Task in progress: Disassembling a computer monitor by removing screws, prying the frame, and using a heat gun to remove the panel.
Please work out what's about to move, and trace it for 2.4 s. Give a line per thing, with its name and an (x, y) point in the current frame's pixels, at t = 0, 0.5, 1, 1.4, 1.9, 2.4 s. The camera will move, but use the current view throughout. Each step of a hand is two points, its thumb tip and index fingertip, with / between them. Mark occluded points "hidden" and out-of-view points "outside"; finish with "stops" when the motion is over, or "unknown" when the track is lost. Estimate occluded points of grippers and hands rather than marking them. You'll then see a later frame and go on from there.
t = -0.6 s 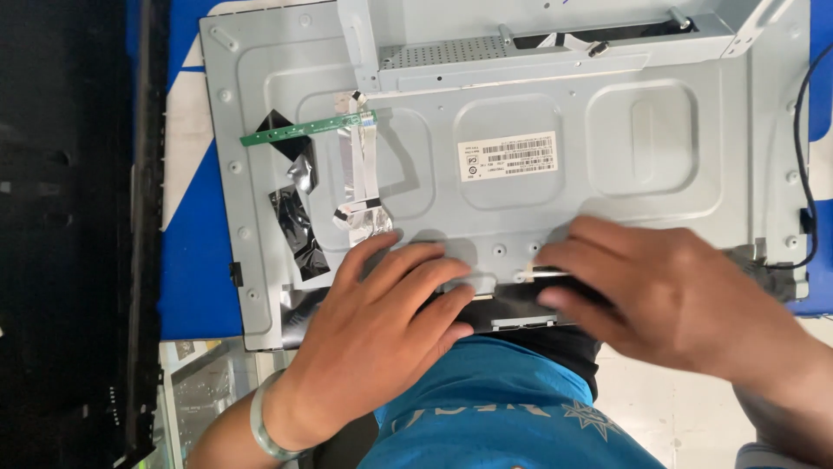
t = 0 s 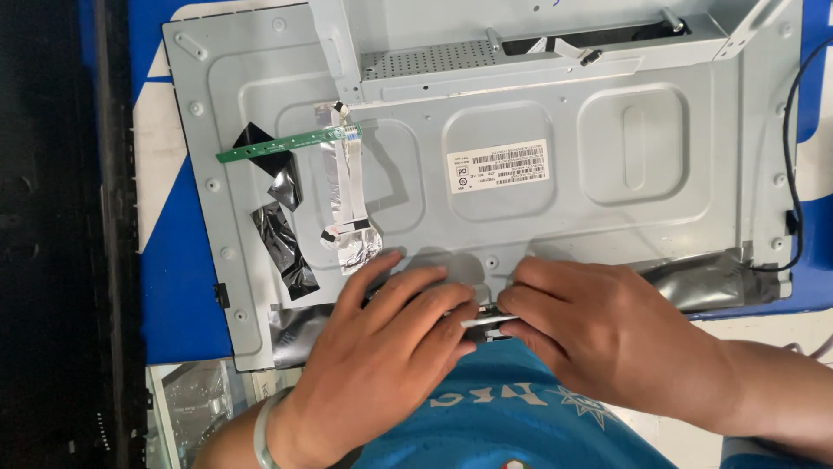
thin white pry tool: (492, 319) (517, 366) (551, 362) (589, 326) (530, 331) (537, 356)
left hand: (477, 332)/(461, 315) (478, 331)/(465, 333) (470, 337)/(467, 334) (505, 335)/(485, 302) (503, 308)/(502, 319) (520, 320)/(501, 330)
right hand: (503, 324)/(516, 318) (519, 329)/(518, 311) (545, 333)/(542, 299) (588, 315)/(593, 286) (544, 315)/(528, 296) (537, 298)/(533, 300)

